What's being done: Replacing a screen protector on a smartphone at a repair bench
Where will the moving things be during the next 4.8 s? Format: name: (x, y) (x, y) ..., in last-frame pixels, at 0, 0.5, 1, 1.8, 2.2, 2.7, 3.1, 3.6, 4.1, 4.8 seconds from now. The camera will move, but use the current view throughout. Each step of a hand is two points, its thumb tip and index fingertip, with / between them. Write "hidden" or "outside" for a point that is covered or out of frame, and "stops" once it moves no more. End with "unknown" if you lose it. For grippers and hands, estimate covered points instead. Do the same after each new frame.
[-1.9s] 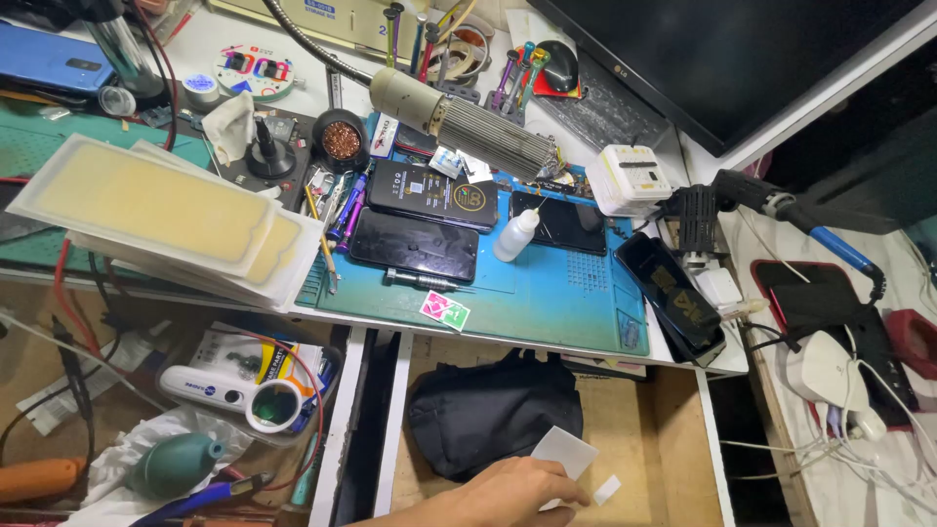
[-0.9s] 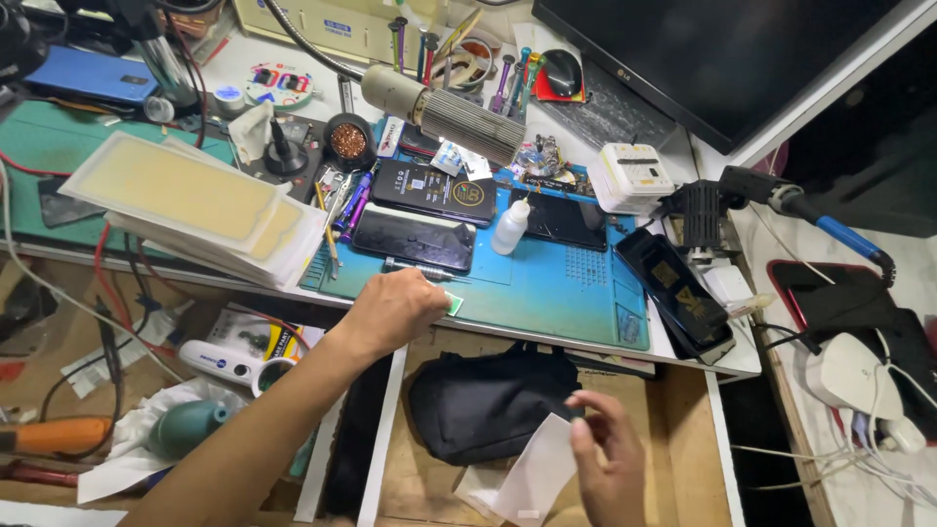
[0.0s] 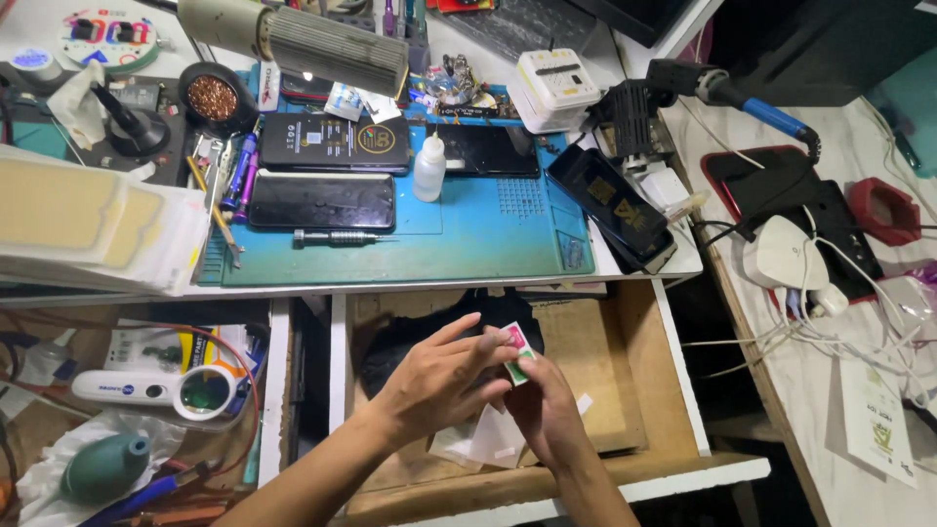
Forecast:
pink and green wipe packet: (515, 353) (500, 371) (487, 373) (518, 415) (503, 396) (494, 390) (504, 389) (500, 382) (495, 394) (478, 368)
left hand: (507, 387)/(486, 343) (481, 365)/(477, 362) (472, 383)/(460, 394) (490, 424)/(478, 424) (492, 416)/(491, 406) (490, 413)/(484, 408) (503, 399)/(505, 392) (496, 386)/(487, 388) (493, 399)/(489, 405) (476, 367)/(465, 376)
right hand: (524, 355)/(489, 347) (481, 366)/(469, 359) (479, 372)/(472, 368) (540, 417)/(534, 430) (533, 385)/(521, 395) (514, 374)/(507, 387) (518, 376)/(514, 390) (510, 367)/(507, 395) (646, 407)/(629, 409) (479, 345)/(498, 384)

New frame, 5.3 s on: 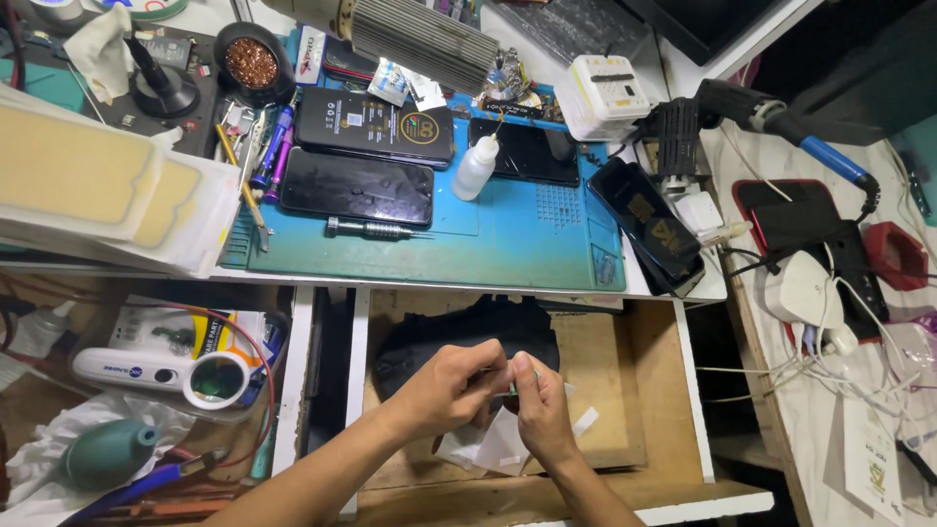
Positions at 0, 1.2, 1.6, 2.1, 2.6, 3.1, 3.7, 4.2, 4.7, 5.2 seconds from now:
pink and green wipe packet: (507, 381) (487, 387) (510, 390) (511, 384) hidden hidden hidden hidden hidden hidden
smartphone with gold crown logo: (644, 217) (644, 217) (644, 217) (644, 217) (644, 217) (644, 217) (644, 217) (647, 227) (651, 218) (576, 279)
left hand: (510, 378)/(492, 387) (505, 396)/(494, 394) (530, 398)/(509, 398) (526, 392)/(504, 390) (489, 321)/(488, 311) (374, 216)/(383, 203) (543, 277)/(576, 241) (608, 230)/(662, 220) (626, 211)/(661, 210) (557, 325)/(570, 266)
right hand: (520, 356)/(507, 392) (616, 501)/(604, 510) unknown

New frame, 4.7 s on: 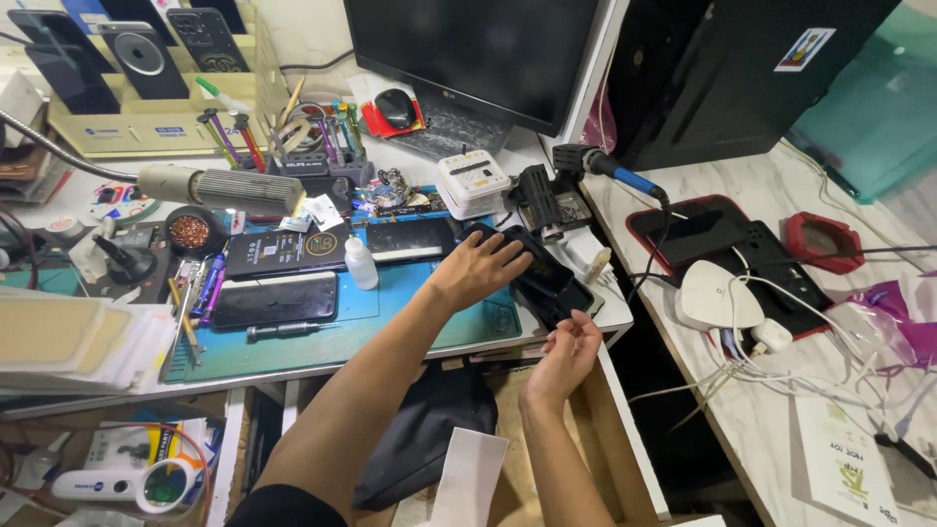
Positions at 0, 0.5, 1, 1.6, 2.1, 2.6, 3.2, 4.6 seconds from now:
smartphone with gold crown logo: (524, 263) (434, 327) (353, 350) (349, 383) (333, 384) (332, 397) (325, 387) (355, 353)
left hand: (507, 263)/(529, 255) (419, 368)/(426, 317) (360, 413)/(359, 349) (327, 409)/(355, 359) (323, 391)/(336, 342) (299, 368)/(302, 322) (272, 368)/(329, 355) (337, 435)/(330, 338)
right hand: (561, 331)/(574, 315) (440, 351)/(465, 309) (344, 374)/(379, 327) (349, 398)/(359, 357) (345, 399)/(334, 388) (389, 389)/(318, 438) (378, 381)/(310, 410) (407, 362)/(351, 366)

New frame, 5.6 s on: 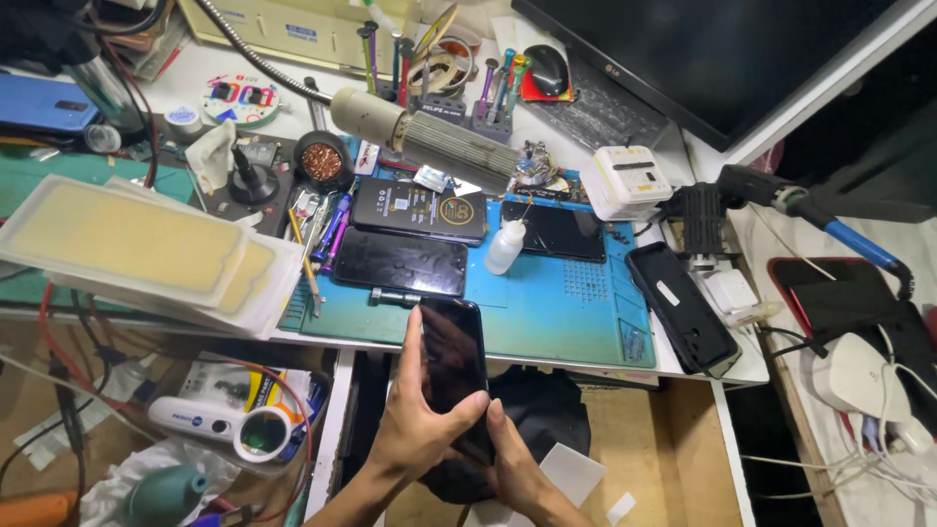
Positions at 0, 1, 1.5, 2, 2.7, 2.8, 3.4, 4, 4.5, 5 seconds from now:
smartphone with gold crown logo: (455, 378) (495, 376) (463, 408) (442, 433) (447, 429) (447, 427) (445, 428) (448, 406) stops
left hand: (480, 396)/(414, 307) (424, 401)/(452, 317) (385, 364)/(488, 366) (359, 381)/(493, 365) (369, 379)/(478, 333) (372, 372)/(469, 335) (366, 368)/(466, 329) (375, 352)/(441, 416) stops
right hand: (495, 402)/(451, 412) (541, 386)/(457, 386) (514, 407)/(430, 423) (505, 428)/(423, 438) (502, 421)/(419, 443) (504, 418)/(419, 425) (502, 419)/(414, 444) (501, 400)/(424, 411) (499, 404)/(412, 445) (498, 404)/(419, 420)

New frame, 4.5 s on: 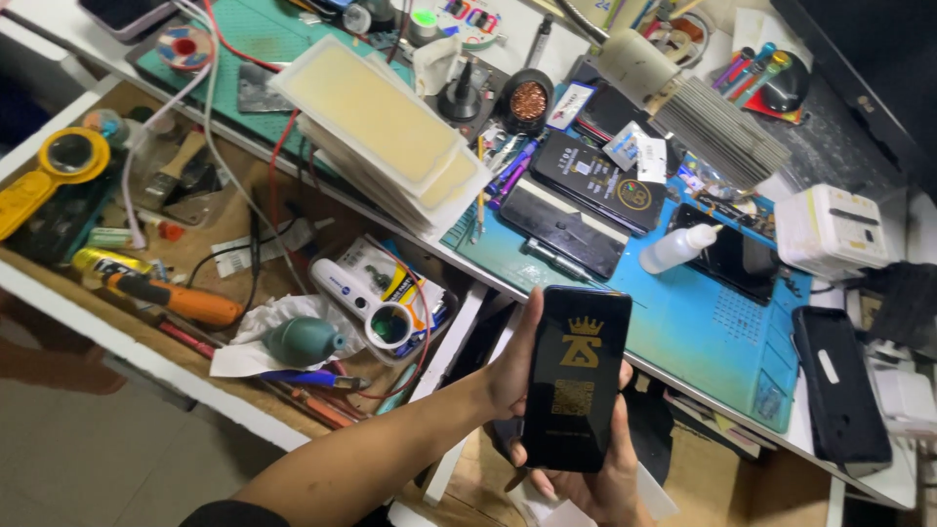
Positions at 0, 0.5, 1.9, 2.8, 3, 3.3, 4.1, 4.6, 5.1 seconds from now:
smartphone with gold crown logo: (575, 379) (577, 380) (579, 383) (598, 401) (618, 397) (637, 407) (624, 408) (633, 405) (641, 352)
gray-white charging cable: (252, 205) (252, 205) (252, 205) (252, 205) (252, 205) (252, 205) (180, 137) (257, 116) (290, 152)
left hand: (541, 298)/(587, 378) (541, 298)/(579, 380) (539, 296)/(629, 335) (585, 310)/(605, 387) (584, 309)/(597, 277) (360, 292)/(370, 291) (251, 239)/(264, 232) (405, 199)/(420, 180) (429, 240)/(421, 231)
right hand: (623, 398)/(520, 397) (621, 398)/(531, 379) (630, 403)/(542, 378) (667, 410)/(589, 390) (685, 417)/(579, 375) (704, 436)/(595, 376) (689, 429)/(588, 385) (696, 430)/(597, 371) (693, 377)/(618, 313)

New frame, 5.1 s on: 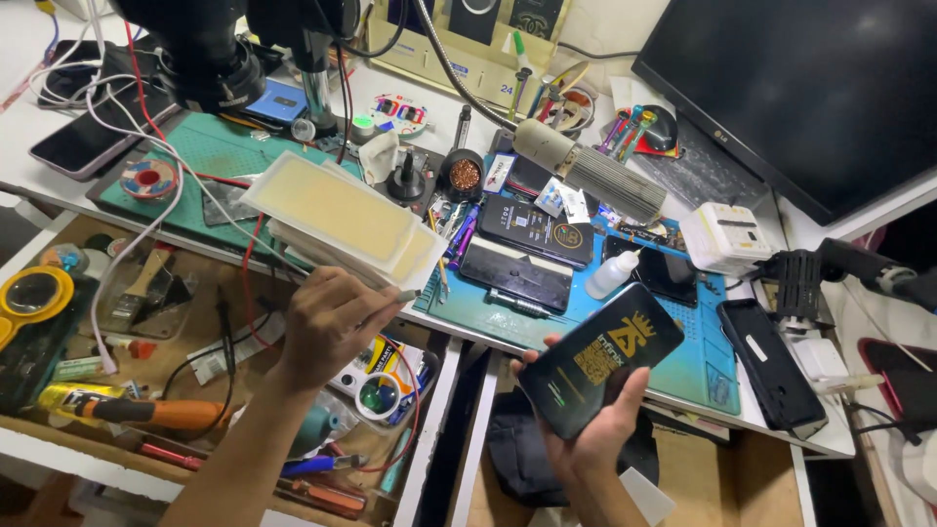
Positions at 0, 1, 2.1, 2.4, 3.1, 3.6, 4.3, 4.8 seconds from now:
smartphone with gold crown logo: (600, 360) (479, 263) (484, 266) (485, 265) (493, 262) (492, 261) (482, 261) (472, 263)
gray-white charging cable: (271, 249) (248, 248) (247, 250) (248, 249) (250, 251) (250, 254) (251, 246) (247, 240)
left hand: (403, 302)/(397, 295) (386, 300)/(382, 297) (387, 286)/(379, 300) (388, 285)/(379, 299) (390, 286)/(378, 298) (384, 285)/(375, 300) (389, 292)/(384, 291) (384, 288)/(378, 290)
right hand: (645, 371)/(574, 332) (515, 263)/(468, 233) (512, 267)/(467, 238) (516, 266)/(468, 238) (517, 272)/(472, 238) (511, 272)/(467, 238) (506, 260)/(456, 235) (505, 254)/(452, 230)

